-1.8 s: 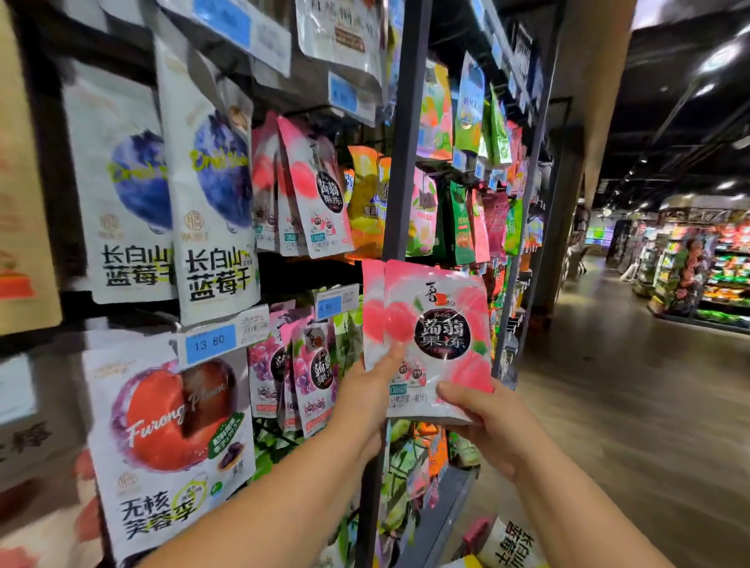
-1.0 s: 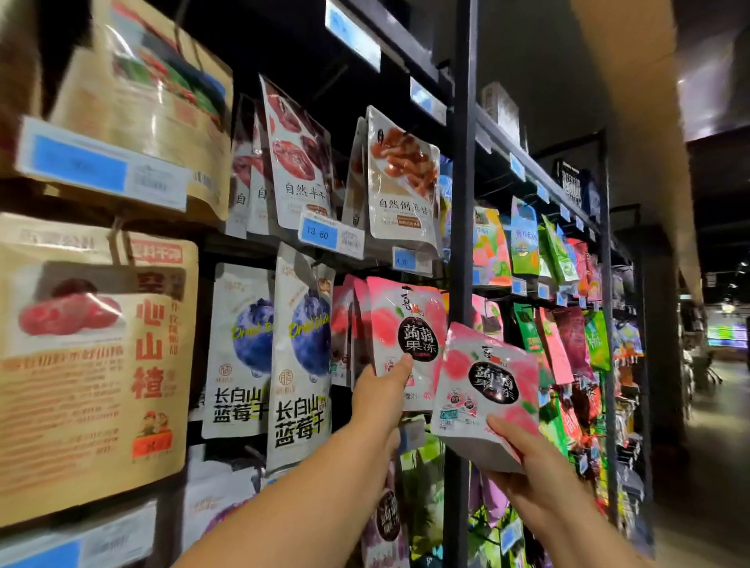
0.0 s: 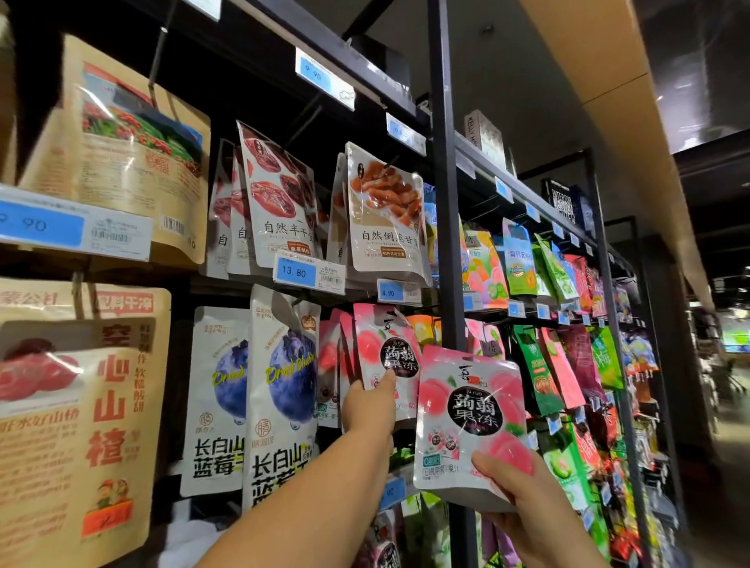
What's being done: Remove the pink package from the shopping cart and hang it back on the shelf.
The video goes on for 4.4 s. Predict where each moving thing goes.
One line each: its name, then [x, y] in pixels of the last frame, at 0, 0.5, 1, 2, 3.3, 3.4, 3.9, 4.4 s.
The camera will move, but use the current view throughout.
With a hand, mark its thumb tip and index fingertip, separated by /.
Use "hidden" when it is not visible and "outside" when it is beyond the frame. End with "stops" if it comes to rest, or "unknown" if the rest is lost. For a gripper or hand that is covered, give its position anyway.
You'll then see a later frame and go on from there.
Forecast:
pink peach jelly pouch: [389, 358] [390, 355] [378, 361] [348, 346] [348, 346] [348, 346] hidden hidden
pink peach jelly pouch: [471, 422] [471, 424] [460, 410] [403, 367] [387, 372] [387, 372] hidden hidden
left hand: [386, 368]/[359, 380] [385, 364]/[358, 377] [375, 371]/[349, 381] [396, 377]/[381, 379] [400, 454]/[377, 459] [414, 487]/[392, 493] outside outside
right hand: [467, 472]/[463, 441] [466, 475]/[469, 438] [462, 461]/[470, 425] [420, 385]/[431, 365] [416, 442]/[428, 417] [432, 474]/[436, 450] outside outside

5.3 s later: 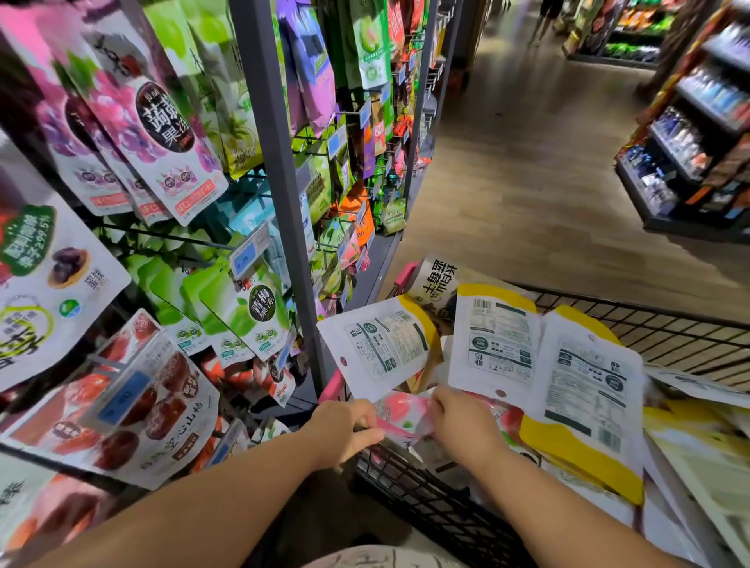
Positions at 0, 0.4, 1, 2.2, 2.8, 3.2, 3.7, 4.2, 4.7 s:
pink peach jelly pouch: [404, 418] [416, 403] [441, 392] [394, 383] [391, 356] [370, 328] [350, 330] [257, 281] [155, 102]
pink peach jelly pouch: hidden [508, 494] [508, 494] [477, 434] [527, 444] [514, 413] [450, 386] [368, 318] [296, 88]
left hand: [383, 429]/[377, 423] [412, 438]/[403, 393] [424, 323]/[419, 303] [398, 416]/[390, 394] [391, 383]/[393, 368] [378, 355]/[371, 330] [384, 345]/[380, 331] [329, 320]/[326, 302] [274, 169]/[261, 162]
right hand: [436, 404]/[434, 416] [447, 374]/[445, 386] [457, 346]/[460, 348] [488, 458]/[495, 445] [530, 373]/[539, 379] [505, 337]/[533, 340] [412, 272]/[430, 269] [366, 183]/[380, 154] [325, 237]/[336, 190]

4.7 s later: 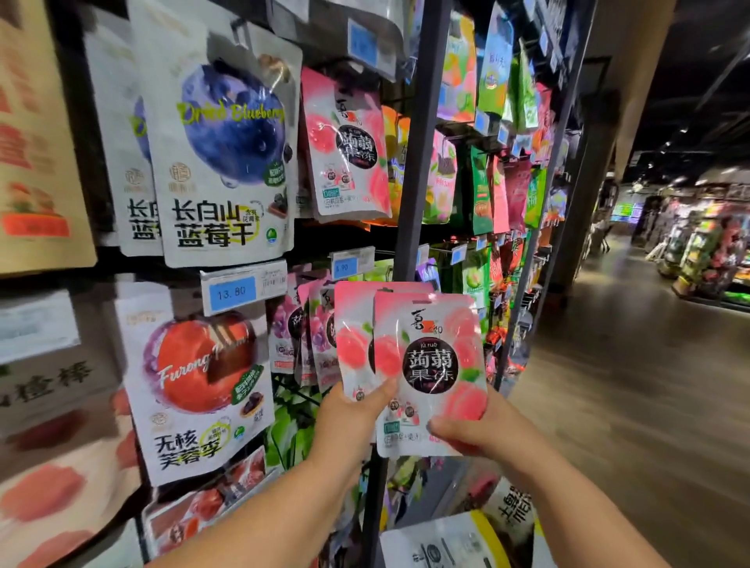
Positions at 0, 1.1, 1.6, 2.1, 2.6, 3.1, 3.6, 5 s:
pink peach jelly pouch: [357, 345] [362, 149] [353, 134] [351, 139] [331, 143] [315, 84] [315, 84] hidden
pink peach jelly pouch: [429, 372] [458, 206] [438, 186] [436, 184] [405, 150] [377, 132] [367, 140] [349, 143]
left hand: [399, 382]/[391, 374] [352, 148]/[329, 164] [342, 129]/[316, 152] [335, 132]/[331, 163] [328, 157]/[315, 173] [343, 138]/[330, 137] [353, 131]/[333, 113] [358, 243]/[332, 208]
right hand: [421, 435]/[432, 401] [442, 260]/[432, 254] [418, 249]/[422, 231] [425, 241]/[422, 223] [412, 192]/[418, 181] [385, 163]/[394, 158] [371, 161]/[379, 169] [385, 235]/[399, 239]

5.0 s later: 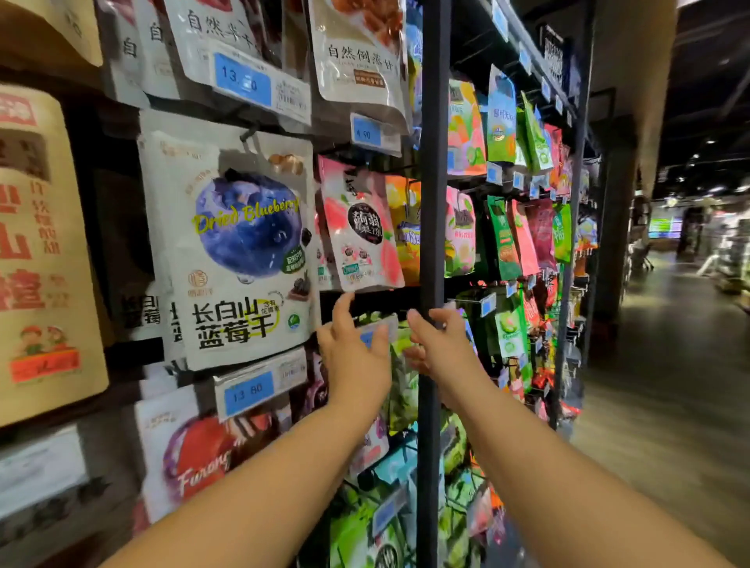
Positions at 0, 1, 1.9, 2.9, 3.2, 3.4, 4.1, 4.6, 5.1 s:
left hand: [379, 323]/[350, 290] outside outside outside outside outside outside outside outside
right hand: [407, 311]/[423, 311] outside outside outside outside outside outside outside outside

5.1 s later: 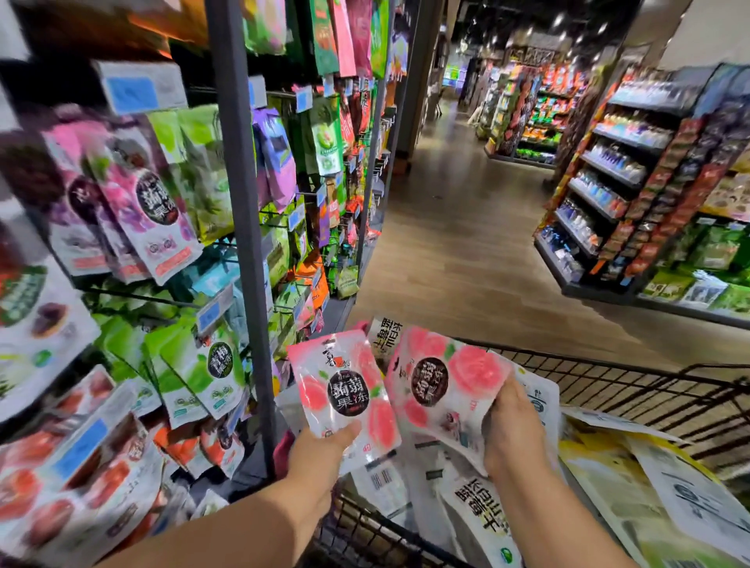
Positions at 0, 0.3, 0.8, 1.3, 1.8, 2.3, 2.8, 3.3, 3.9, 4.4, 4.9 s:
pink peach jelly pouch: [345, 396] [322, 386] [332, 388] [312, 320] [314, 218] outside outside outside outside outside outside
pink peach jelly pouch: [443, 389] [429, 363] [404, 361] [382, 362] [375, 321] [356, 169] [315, 26] outside outside outside outside
left hand: [361, 423]/[345, 419] [344, 402]/[307, 405] [356, 375]/[355, 390] [356, 352]/[304, 365] [356, 272]/[321, 281] [272, 138]/[256, 134] outside outside outside outside outside
right hand: [491, 369]/[473, 360] [473, 339]/[456, 333] [449, 333]/[431, 331] [419, 358]/[426, 358] [390, 326]/[391, 320] [358, 186]/[367, 191] [324, 50]/[332, 77] outside/[279, 21] outside outside outside

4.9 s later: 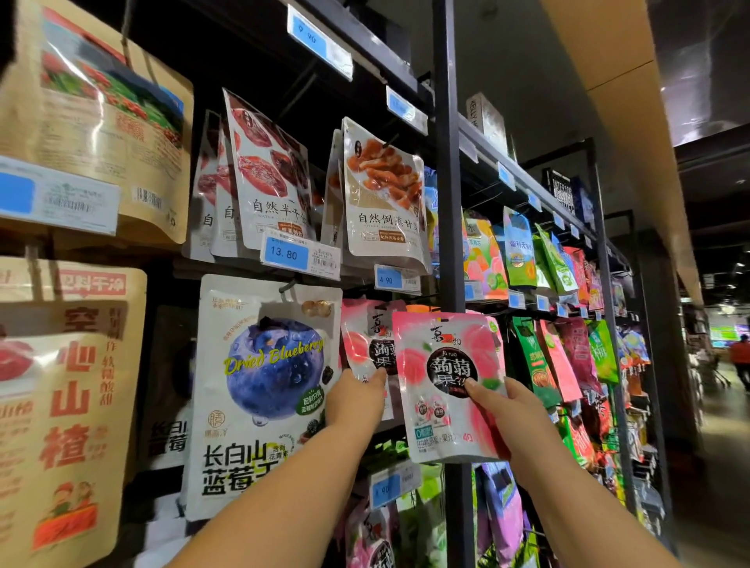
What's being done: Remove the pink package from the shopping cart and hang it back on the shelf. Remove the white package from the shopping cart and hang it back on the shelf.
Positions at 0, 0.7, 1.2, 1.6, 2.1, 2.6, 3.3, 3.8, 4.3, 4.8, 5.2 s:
pink peach jelly pouch: [373, 354] [359, 307] [359, 307] [359, 307] [359, 307] [359, 307] [359, 307] hidden hidden hidden hidden
pink peach jelly pouch: [451, 384] [403, 360] [402, 361] [397, 367] [379, 367] [352, 364] [365, 357] [361, 366] hidden hidden hidden
left hand: [381, 365]/[346, 369] [358, 386]/[349, 381] [377, 335]/[371, 311] [388, 337]/[369, 308] [374, 344]/[361, 308] [345, 345]/[336, 313] [374, 381]/[353, 351] outside unknown
right hand: [460, 383]/[464, 385] [420, 354]/[421, 352] [413, 353]/[414, 350] [407, 353]/[420, 346] [377, 365]/[387, 332] [368, 356]/[362, 339] [395, 379]/[390, 357] outside unknown

